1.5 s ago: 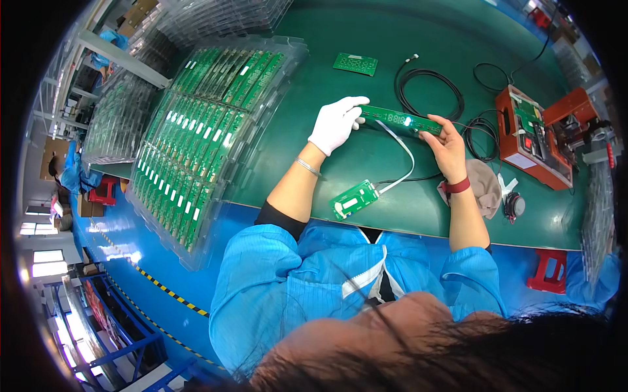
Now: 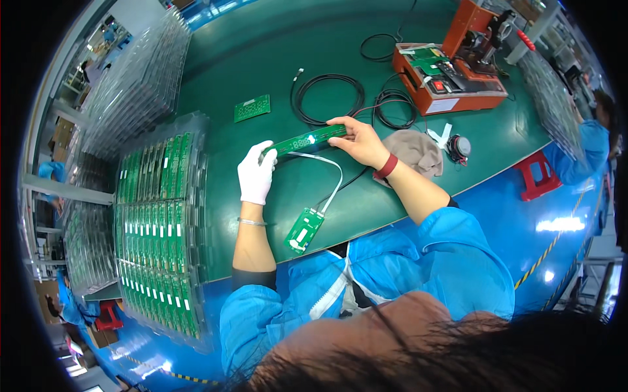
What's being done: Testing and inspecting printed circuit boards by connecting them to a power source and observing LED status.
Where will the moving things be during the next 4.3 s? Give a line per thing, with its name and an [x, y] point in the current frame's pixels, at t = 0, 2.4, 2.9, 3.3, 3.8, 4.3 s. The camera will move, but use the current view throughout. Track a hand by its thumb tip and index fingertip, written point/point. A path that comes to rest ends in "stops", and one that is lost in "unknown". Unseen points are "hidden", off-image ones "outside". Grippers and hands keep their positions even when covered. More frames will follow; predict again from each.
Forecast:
right hand: [337, 141]/[331, 124] [345, 129]/[338, 122] stops

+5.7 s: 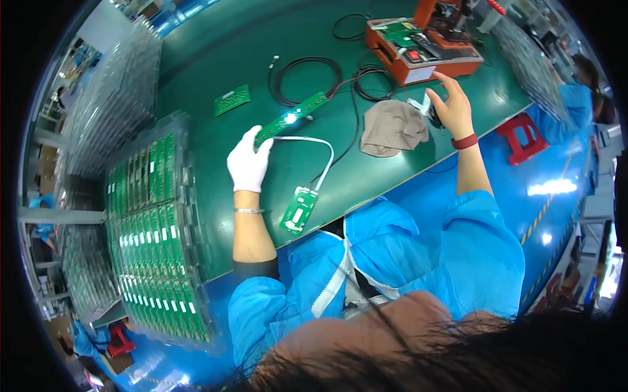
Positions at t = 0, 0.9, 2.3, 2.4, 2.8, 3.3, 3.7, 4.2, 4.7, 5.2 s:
long green LED circuit board: [290, 118] hidden [293, 118] [290, 117] [282, 127] [291, 105] [295, 107] [265, 104] [130, 187] [115, 240]
white ribbon cable: [330, 147] [330, 147] [330, 147] [330, 147] [330, 147] [338, 178] [351, 177] [350, 169] [352, 163] [318, 124]
small green test board with white label: [299, 210] [299, 210] [299, 210] [299, 210] [299, 210] [309, 202] [310, 206] [315, 203] stops
thin red and black power lead: [351, 79] [351, 79] [361, 83] [360, 83] [357, 100] [359, 118] stops
right hand: [432, 93]/[437, 70] [443, 121]/[441, 102] [327, 103]/[319, 95] [322, 102]/[313, 101] [304, 112]/[297, 117] [290, 158]/[290, 155] [298, 159]/[300, 159] [298, 144]/[295, 145] [301, 136]/[296, 137] [310, 132]/[305, 133]

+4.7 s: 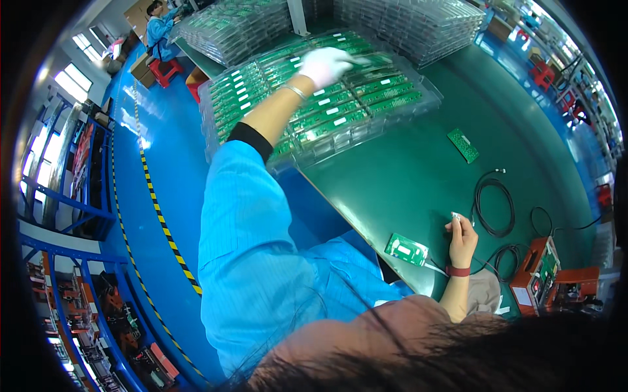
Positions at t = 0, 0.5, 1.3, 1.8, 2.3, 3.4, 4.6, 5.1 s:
long green LED circuit board: [361, 62] [286, 50] hidden hidden hidden hidden hidden hidden
long green LED circuit board: hidden hidden hidden hidden [311, 16] [461, 204] [482, 191] [482, 198]
white ribbon cable: [437, 269] [458, 224] [457, 230] [425, 277] [424, 271] [426, 263] [423, 268] [424, 270]
left hand: [348, 67]/[348, 62] [276, 53]/[278, 51] [281, 48]/[278, 50] [382, 30]/[377, 30] [329, 24]/[328, 25] [450, 197]/[457, 198] [461, 204]/[474, 191] [461, 208]/[474, 195]
right hand: [455, 220]/[451, 215] [458, 225]/[454, 221] [457, 230]/[453, 224] [451, 225]/[447, 220] [448, 220]/[444, 216] [478, 213]/[475, 204] [446, 220]/[444, 224] [443, 222]/[441, 226]

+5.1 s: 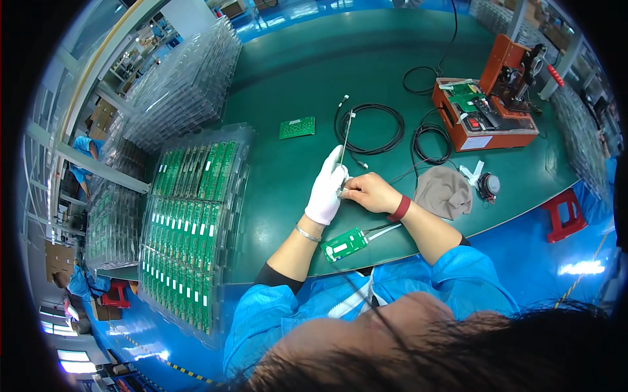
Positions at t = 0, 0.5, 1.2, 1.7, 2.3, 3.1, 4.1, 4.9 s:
long green LED circuit board: [345, 143] [340, 143] [337, 153] [340, 157] [349, 166] [348, 173] [340, 164] [352, 159]
white ribbon cable: [385, 230] [380, 233] [377, 235] [375, 200] stops
thin red and black power lead: [406, 173] [406, 173] [406, 173] [418, 171] [373, 152] [407, 156] [417, 137] [414, 137]
right hand: [344, 194]/[349, 197] [340, 195]/[345, 199] [339, 207]/[345, 211] [367, 158]/[361, 163] [371, 153]/[360, 156] [369, 160]/[360, 164] [369, 150]/[366, 151] [388, 142]/[385, 140]

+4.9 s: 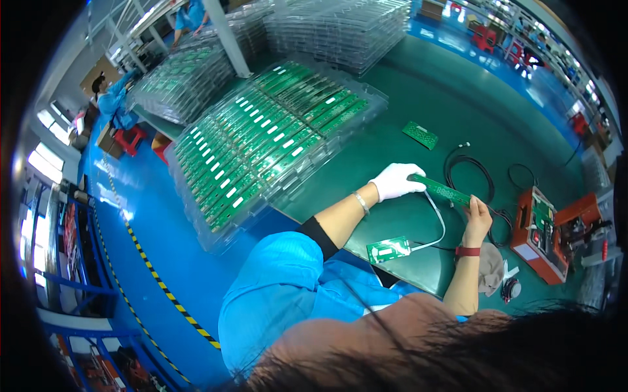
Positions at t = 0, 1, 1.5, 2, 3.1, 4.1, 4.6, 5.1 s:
long green LED circuit board: [442, 190] [432, 179] [428, 175] [427, 175] [437, 186] stops
thin red and black power lead: [498, 211] [498, 213] [494, 197] stops
left hand: [421, 188]/[420, 175] [406, 175]/[409, 166] [400, 170]/[403, 158] [403, 171]/[406, 159] [409, 173]/[414, 165] [408, 168]/[414, 159] stops
right hand: [472, 199]/[470, 196] [461, 191]/[459, 188] [485, 212]/[494, 205] [517, 241]/[528, 231] [469, 202]/[463, 194] [466, 204]/[465, 190] stops

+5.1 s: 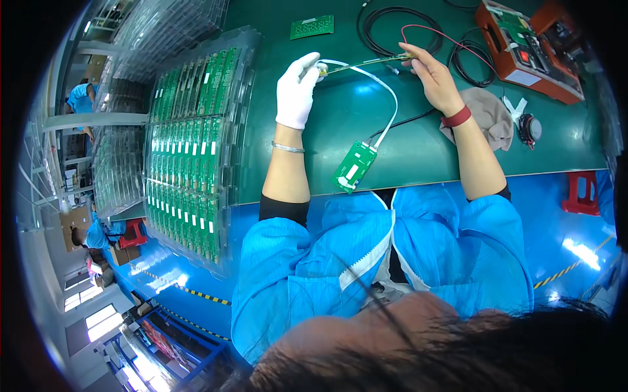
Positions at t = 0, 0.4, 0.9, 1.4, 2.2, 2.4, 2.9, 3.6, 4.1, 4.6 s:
left hand: [317, 71]/[317, 57] [316, 71]/[317, 57] [315, 69]/[318, 57] [311, 67]/[321, 63] [335, 76]/[328, 70] [334, 78]/[327, 71] [322, 77]/[328, 63] stops
right hand: [415, 64]/[401, 46] [415, 65]/[400, 46] [414, 66]/[400, 46] [406, 72]/[398, 51] [404, 74]/[397, 54] [402, 76]/[395, 56] [408, 72]/[400, 51] [413, 63]/[405, 49] stops

